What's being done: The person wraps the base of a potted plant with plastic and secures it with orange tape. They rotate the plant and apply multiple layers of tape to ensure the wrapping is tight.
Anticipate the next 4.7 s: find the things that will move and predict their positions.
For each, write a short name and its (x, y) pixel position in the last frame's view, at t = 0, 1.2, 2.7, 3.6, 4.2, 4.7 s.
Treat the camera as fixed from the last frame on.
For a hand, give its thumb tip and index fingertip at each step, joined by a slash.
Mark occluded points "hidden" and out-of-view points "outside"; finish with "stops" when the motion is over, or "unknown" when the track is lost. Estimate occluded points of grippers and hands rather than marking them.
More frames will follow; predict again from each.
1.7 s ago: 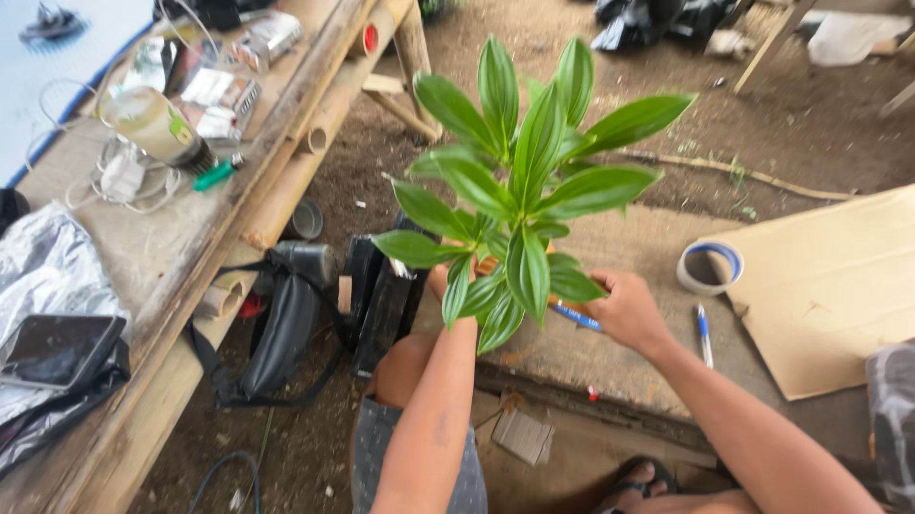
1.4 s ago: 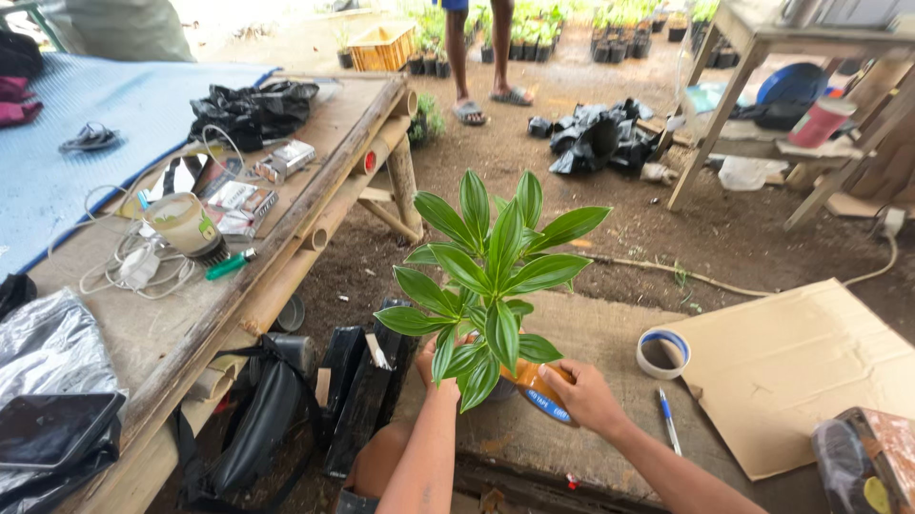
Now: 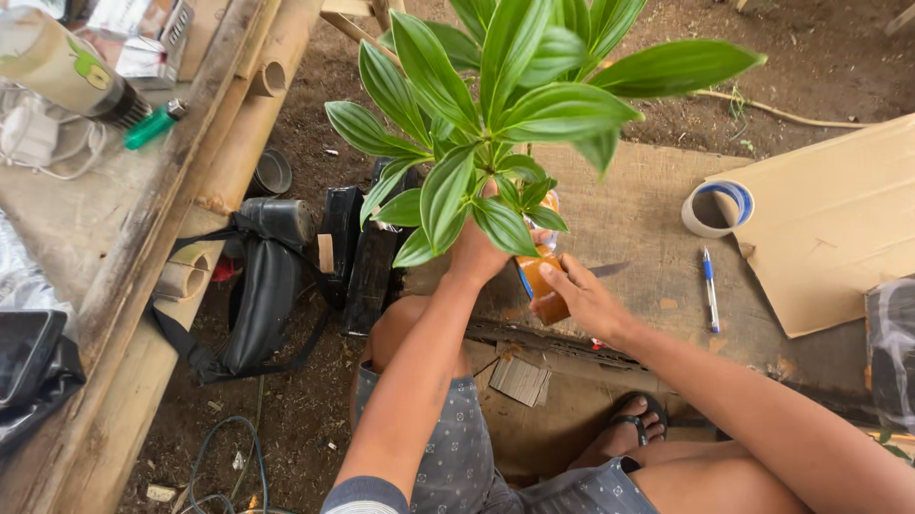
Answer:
leafy plant with plastic-wrapped base: (493, 157) (518, 165) (552, 157) (536, 123) stops
orange tape roll with blue core: (543, 286) (571, 306) (577, 371) (544, 320) (551, 293) (562, 290)
small dark cutter blade: (608, 268) (610, 271) hidden (576, 236) stops
left hand: (541, 239)/(501, 195) (583, 306)/(553, 268) (593, 362)/(588, 330) (462, 241)/(452, 226) (479, 183)/(455, 171) (486, 181)/(467, 166)
right hand: (545, 270)/(539, 280) (617, 284)/(609, 263) (523, 242)/(528, 188) (548, 308)/(562, 322) (569, 269)/(549, 281) (571, 274)/(559, 282)

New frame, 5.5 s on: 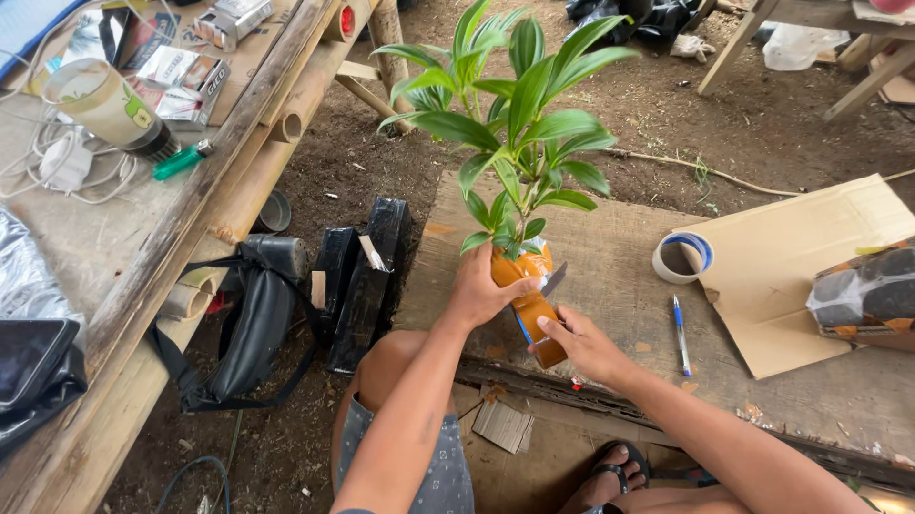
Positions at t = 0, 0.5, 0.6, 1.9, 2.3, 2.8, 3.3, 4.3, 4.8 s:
leafy plant with plastic-wrapped base: (518, 164) (520, 170) (521, 167) (516, 175) (516, 175) (516, 175) (516, 175) (557, 187) (583, 216)
orange tape roll with blue core: (539, 330) (548, 350) (551, 346) (548, 352) (546, 350) (550, 352) (547, 353) (522, 392) (509, 345)
small dark cutter blade: (555, 277) (555, 277) (555, 277) hidden (582, 301) hidden hidden hidden (576, 307)
left hand: (534, 283)/(501, 236) (541, 293)/(496, 236) (540, 287)/(490, 228) (555, 338)/(529, 315) (555, 338)/(527, 315) (562, 343)/(529, 319) (564, 344)/(546, 318) (551, 389)/(532, 318) (483, 311)/(471, 294)
right hand: (543, 319)/(537, 329) (542, 315)/(536, 338) (548, 315)/(541, 336) (588, 315)/(589, 303) (589, 309)/(582, 297) (561, 309)/(546, 302) (560, 289)/(573, 252) (539, 316)/(551, 256) (527, 389)/(525, 355)

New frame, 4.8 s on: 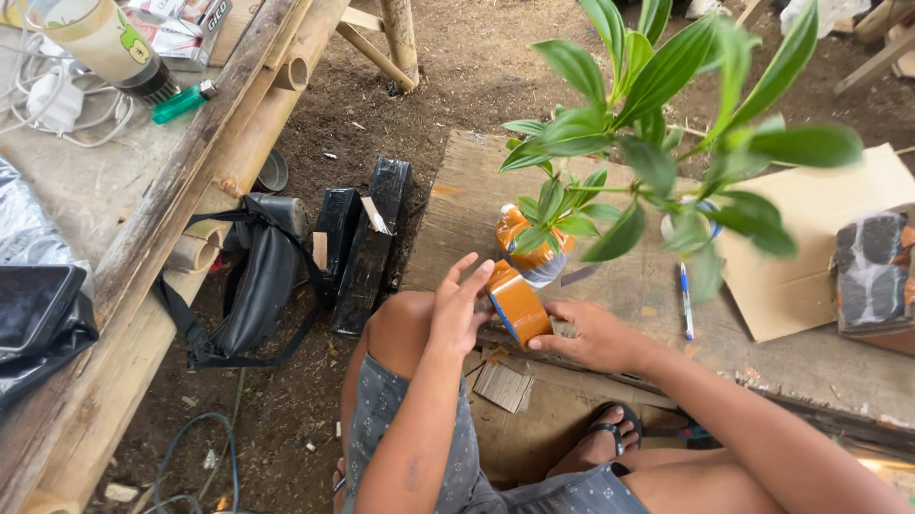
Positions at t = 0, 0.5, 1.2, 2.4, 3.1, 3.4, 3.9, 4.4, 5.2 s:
orange tape roll with blue core: (516, 306) (558, 306) (563, 297) (571, 303) (556, 302) (561, 310) (563, 312) (568, 317) (568, 318)
left hand: (490, 272)/(477, 256) (469, 216)/(443, 204) (492, 199)/(455, 180) (500, 204)/(478, 183) (562, 256)/(535, 211) (560, 259)/(539, 216) (562, 264)/(539, 215) (557, 307)/(533, 284) (583, 324)/(549, 267)
right hand: (534, 348)/(531, 315) (563, 280)/(549, 295) (583, 263)/(564, 272) (565, 289)/(566, 296) (559, 283)/(551, 294) (559, 295)/(553, 304) (565, 301)/(558, 308) (589, 288)/(578, 304) (592, 288)/(587, 277)

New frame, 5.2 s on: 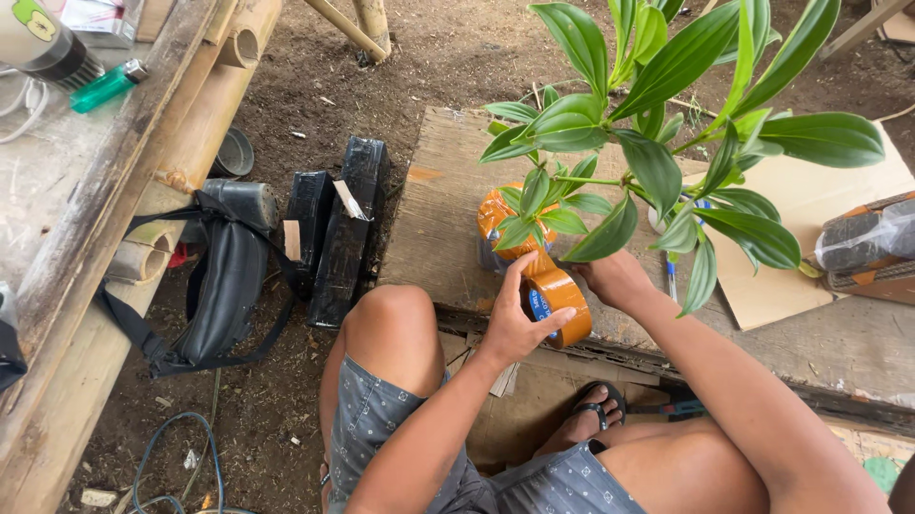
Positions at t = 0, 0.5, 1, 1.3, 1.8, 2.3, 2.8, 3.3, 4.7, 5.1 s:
leafy plant with plastic-wrapped base: (593, 164) (593, 164) (593, 164) (598, 163) (573, 116) (535, 113) stops
orange tape roll with blue core: (556, 307) (554, 308) (555, 308) (554, 336) (541, 368) (530, 360) (513, 319) (509, 272) (528, 273) (525, 273)
left hand: (572, 313)/(536, 254) (568, 311)/(532, 272) (570, 310)/(552, 268) (575, 330)/(558, 299) (564, 372)/(558, 331) (554, 367)/(547, 329) (518, 321)/(520, 266) (471, 246)/(463, 216) (542, 171)/(548, 140) (520, 152)/(535, 127)
right hand: (580, 270)/(574, 259) (585, 259)/(578, 251) (576, 256)/(576, 215) (522, 268)/(530, 203) (510, 245)/(521, 179) (522, 216)/(536, 189) (515, 212)/(546, 164) (530, 322)/(529, 285) (535, 270)/(517, 262) (531, 272)/(513, 263)

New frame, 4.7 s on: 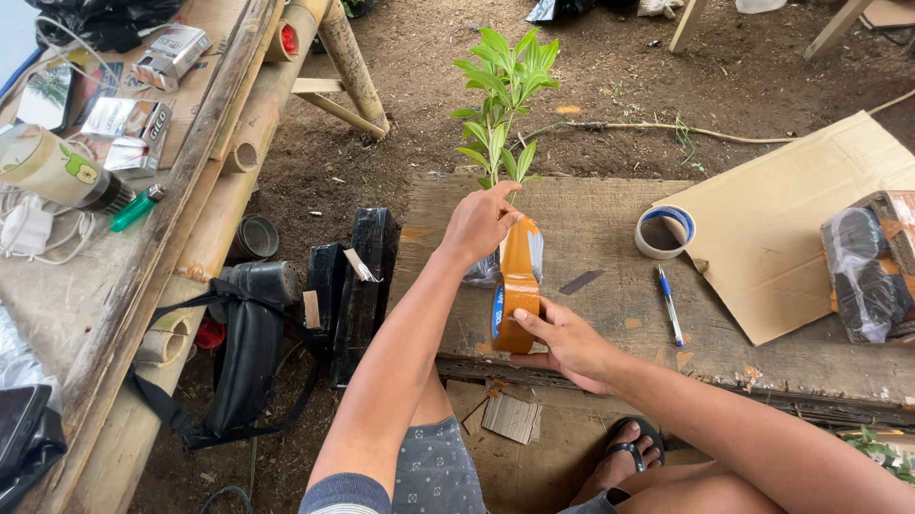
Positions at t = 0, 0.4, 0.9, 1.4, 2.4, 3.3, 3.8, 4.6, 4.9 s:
orange tape roll with blue core: (515, 314) (512, 314) (515, 316) (522, 380) (518, 384) (525, 383) (515, 380) (484, 385) (489, 409)
small dark cutter blade: (580, 281) (580, 281) (580, 281) (580, 281) (574, 290) (514, 331) (576, 320) stops
left hand: (517, 217)/(518, 188) (496, 202)/(506, 178) (560, 238)/(551, 218) (554, 235)/(548, 197) (528, 381)/(511, 342) (540, 386)/(513, 342) (539, 385)/(524, 340) (503, 385)/(508, 349) (509, 417)/(515, 380)
right hand: (518, 311)/(504, 305) (515, 313)/(502, 305) (513, 331)/(513, 320) (513, 355)/(520, 366) (595, 295)/(597, 282) (550, 332)/(539, 330) (580, 306)/(580, 296) (534, 278)/(501, 240) (559, 285)/(522, 236)

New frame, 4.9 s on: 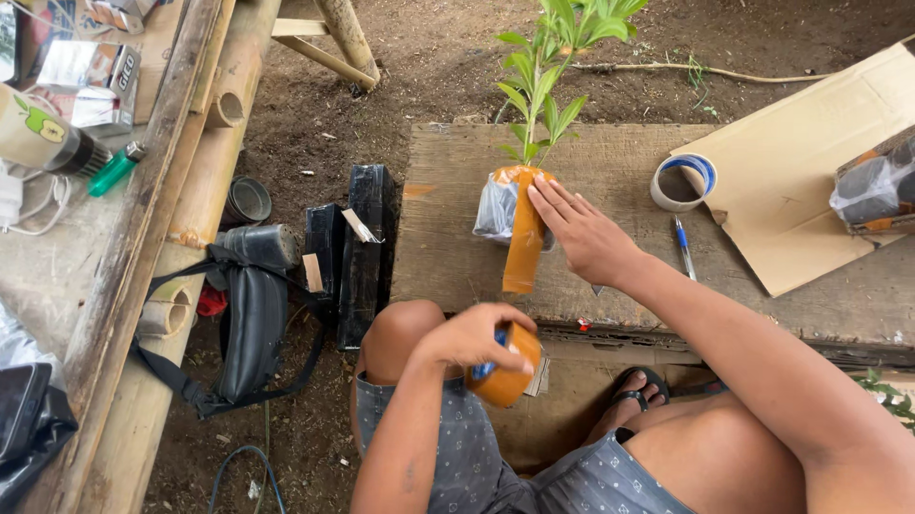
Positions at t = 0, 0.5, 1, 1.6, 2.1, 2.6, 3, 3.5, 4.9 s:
orange tape roll with blue core: (503, 364) (497, 298) (537, 272) (521, 300) (515, 293) (516, 309) (518, 298) (521, 300) (520, 360)
left hand: (525, 371)/(528, 334) (486, 283)/(471, 239) (526, 208)/(525, 181) (463, 228)/(501, 224) (501, 235)/(504, 233) (552, 170)/(535, 178) (544, 176)/(538, 170) (534, 172)/(530, 145) (586, 190)/(576, 153)
right hand: (573, 237)/(535, 186) (542, 338)/(533, 295) (539, 333)/(536, 294) (565, 337)/(539, 324) (539, 347)/(528, 313) (531, 301)/(511, 297) (535, 288)/(513, 288) (533, 290)/(511, 292) (528, 350)/(508, 353)

